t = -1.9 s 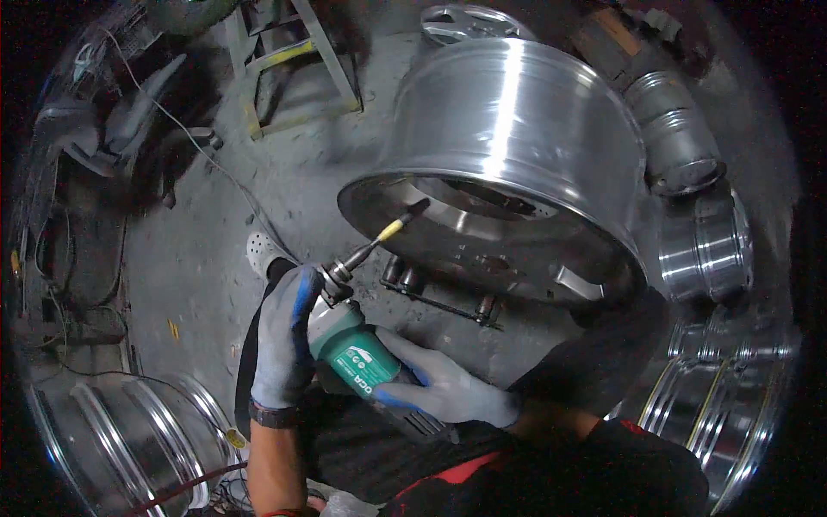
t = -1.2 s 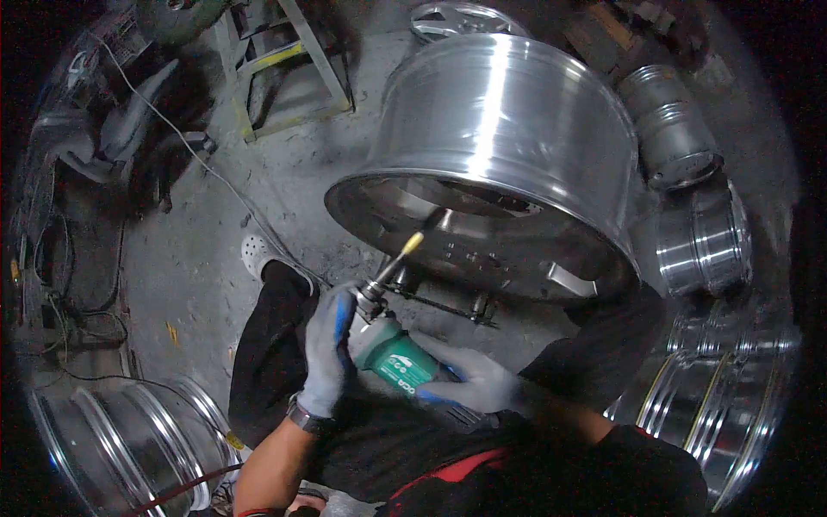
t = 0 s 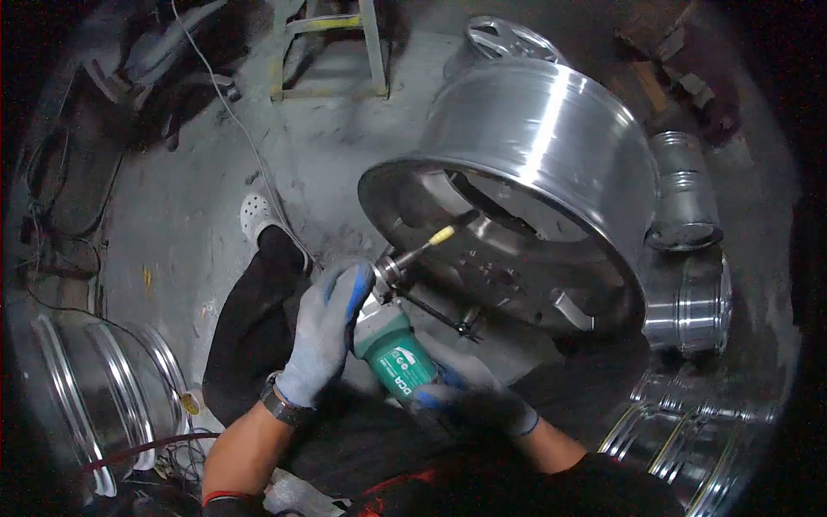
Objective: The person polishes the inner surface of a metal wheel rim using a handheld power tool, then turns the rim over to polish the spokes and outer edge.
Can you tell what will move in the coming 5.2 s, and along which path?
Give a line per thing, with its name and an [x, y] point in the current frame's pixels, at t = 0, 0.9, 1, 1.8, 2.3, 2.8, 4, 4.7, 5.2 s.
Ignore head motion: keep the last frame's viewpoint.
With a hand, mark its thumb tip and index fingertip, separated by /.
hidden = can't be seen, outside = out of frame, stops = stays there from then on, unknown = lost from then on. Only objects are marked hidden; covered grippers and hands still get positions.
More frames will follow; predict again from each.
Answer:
green angle grinder with polishing bit: [392, 346] [419, 348] [406, 345] [443, 361] [408, 345] [436, 357] [448, 357] stops
left hand: [361, 276]/[368, 268] [382, 288]/[386, 277] [360, 281]/[374, 274] [399, 313]/[415, 311] [340, 283]/[377, 275] [372, 302]/[394, 294] [389, 312]/[407, 304] [415, 314]/[410, 292] [417, 310]/[407, 288]
right hand: [416, 395]/[409, 332] [451, 389]/[443, 329] [444, 379]/[436, 320] [480, 402]/[467, 345] [446, 377]/[435, 316] [480, 396]/[461, 339] [482, 390]/[468, 339] [484, 382]/[479, 341] [479, 374]/[475, 338]

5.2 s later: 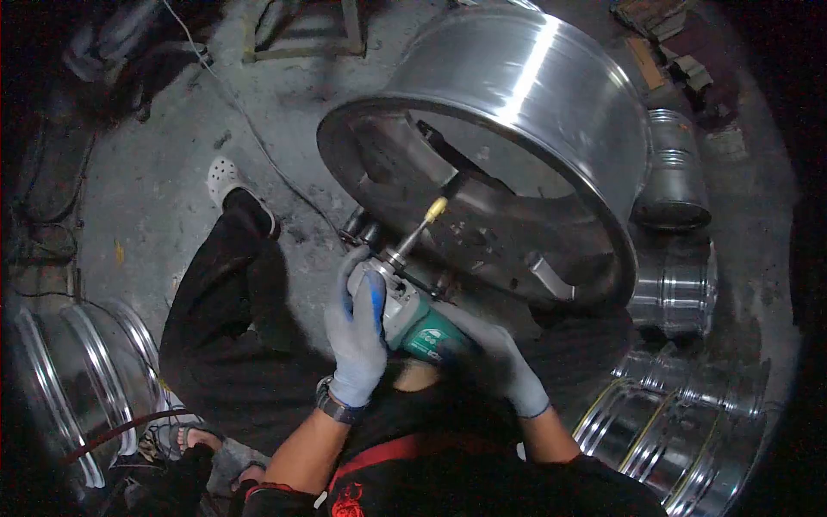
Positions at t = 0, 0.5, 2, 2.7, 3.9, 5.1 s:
green angle grinder with polishing bit: [419, 326] [413, 324] [429, 327] [398, 309] [390, 315] [385, 304]
left hand: [373, 271]/[366, 247] [360, 269]/[360, 245] [389, 279]/[378, 251] [340, 261]/[335, 235] [337, 264]/[334, 238] [346, 254]/[357, 230]
right hand: [447, 345]/[443, 304] [435, 339]/[433, 298] [453, 344]/[451, 307] [427, 322]/[421, 283] [411, 329]/[408, 289] [406, 325]/[411, 289]

